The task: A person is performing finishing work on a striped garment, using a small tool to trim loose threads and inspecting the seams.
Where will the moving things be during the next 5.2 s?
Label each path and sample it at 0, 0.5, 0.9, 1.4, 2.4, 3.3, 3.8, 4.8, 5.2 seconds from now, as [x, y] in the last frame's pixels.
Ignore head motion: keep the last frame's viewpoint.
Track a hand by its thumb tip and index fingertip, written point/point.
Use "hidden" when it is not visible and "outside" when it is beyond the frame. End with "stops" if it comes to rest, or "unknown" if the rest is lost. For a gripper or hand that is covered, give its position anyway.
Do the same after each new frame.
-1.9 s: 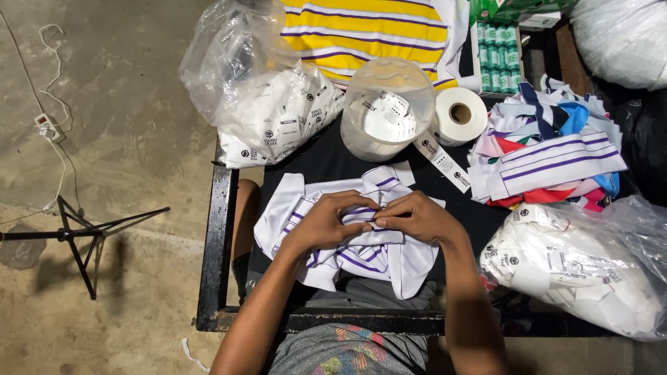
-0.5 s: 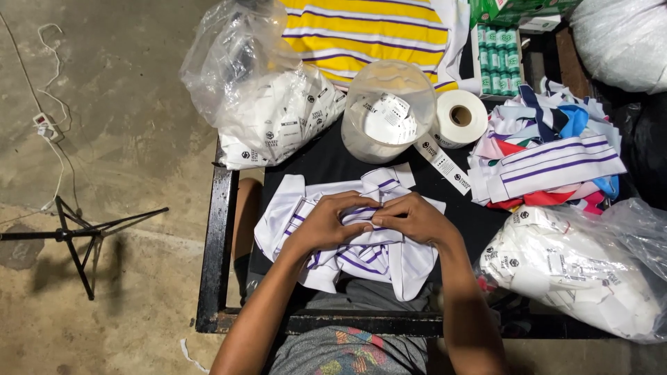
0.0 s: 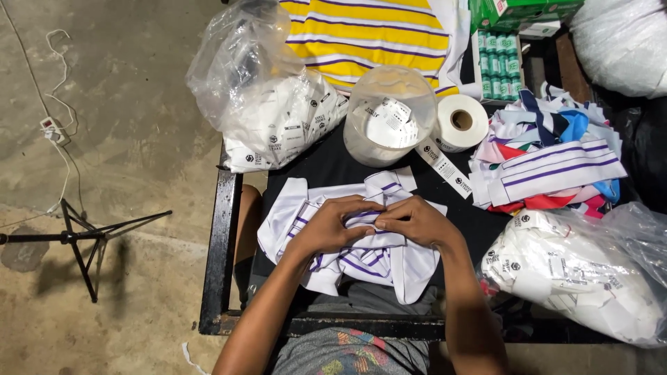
left hand: [373, 232]/[382, 208] [374, 233]/[384, 209] [373, 232]/[384, 208] [374, 232]/[384, 207] [373, 234]/[385, 206] [356, 221]/[371, 207] [368, 224]/[373, 216] stops
right hand: [377, 224]/[365, 219] [379, 225]/[368, 221] [378, 225]/[367, 220] [376, 225]/[364, 220] [376, 227]/[366, 223] [389, 232]/[384, 228] [392, 219]/[379, 212] [381, 226]/[371, 221] [381, 224]/[371, 220]

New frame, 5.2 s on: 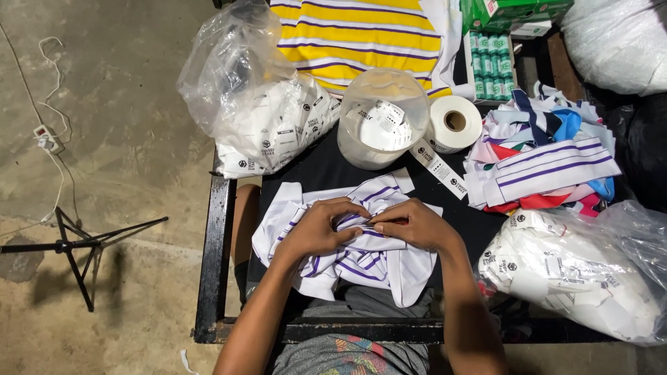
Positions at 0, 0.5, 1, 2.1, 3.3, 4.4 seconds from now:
small red thread-trimming tool: [392, 221] [391, 222] hidden hidden [398, 230] [436, 215]
right hand: [375, 227]/[366, 223] [372, 229]/[365, 230] [375, 233]/[372, 238] [374, 233]/[364, 231] [381, 250]/[379, 240] [418, 223]/[424, 223]

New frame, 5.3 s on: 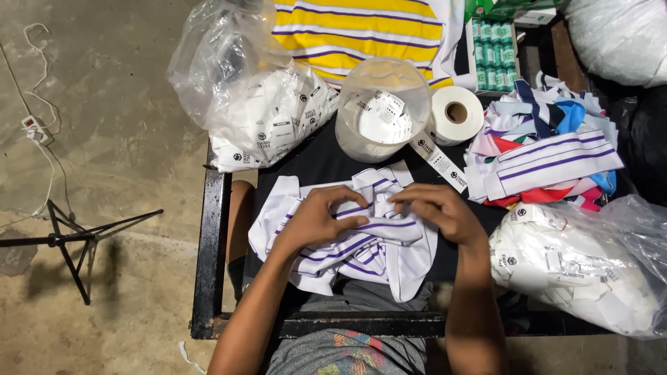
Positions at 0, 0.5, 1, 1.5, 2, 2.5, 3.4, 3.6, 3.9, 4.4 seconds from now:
small red thread-trimming tool: [412, 214] [399, 216] [398, 215] [399, 218] hidden hidden hidden hidden hidden hidden
left hand: [363, 221]/[368, 204] [364, 227]/[370, 206] [365, 229]/[371, 209] stops
right hand: [410, 207]/[390, 205] [381, 222]/[372, 218] [380, 221]/[369, 218] [378, 224]/[366, 222] [376, 226]/[366, 223] [376, 225]/[365, 222] [375, 223]/[363, 222] [375, 224]/[363, 220] [374, 223]/[363, 221] [372, 223]/[365, 228]

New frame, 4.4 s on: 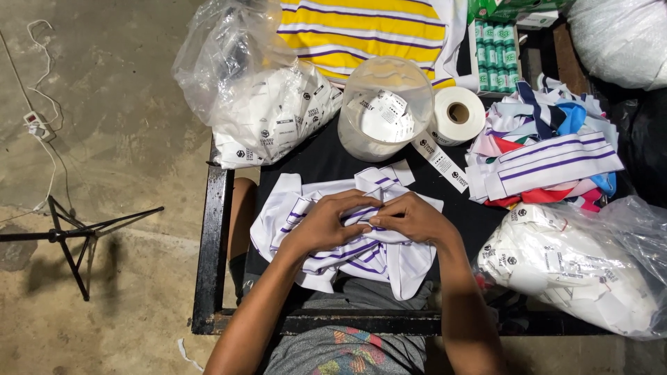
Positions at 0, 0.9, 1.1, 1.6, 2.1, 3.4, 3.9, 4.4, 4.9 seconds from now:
left hand: [367, 229]/[378, 204] [368, 233]/[380, 207] [367, 233]/[379, 206] [367, 233]/[379, 206] [353, 230]/[372, 201] [368, 230]/[374, 221] [366, 233]/[376, 214] [367, 233]/[379, 212] [369, 235]/[382, 210]
right hand: [373, 221]/[366, 226] [370, 221]/[383, 238] [373, 222]/[388, 237] [371, 224]/[387, 238] [376, 237]/[378, 230] [397, 221]/[382, 217] [382, 227]/[375, 225] stops

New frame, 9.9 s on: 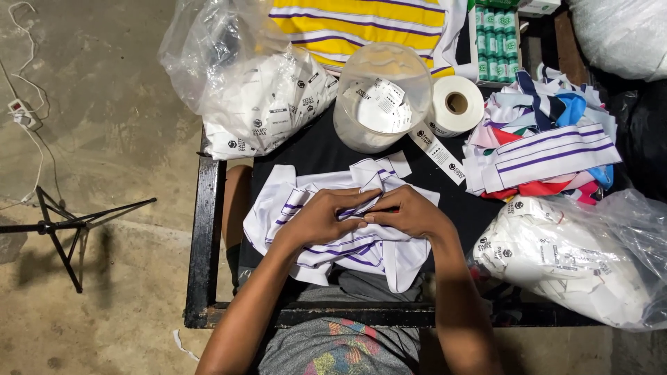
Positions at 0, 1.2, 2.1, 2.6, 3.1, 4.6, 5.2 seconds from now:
small red thread-trimming tool: [388, 210] [387, 210] [391, 212] [418, 208] [409, 214] [402, 202] [387, 211]
left hand: [363, 226]/[379, 193] [363, 225]/[377, 191] [345, 208]/[363, 186] [352, 212]/[360, 184] [351, 210]/[361, 191] [360, 219]/[365, 202] [363, 214]/[365, 194]
right hand: [369, 218]/[363, 218] [366, 219]/[361, 217] [373, 224]/[374, 222] [399, 219]/[405, 224] [387, 227]/[394, 232] [396, 205]/[381, 202] [382, 214]/[371, 213]

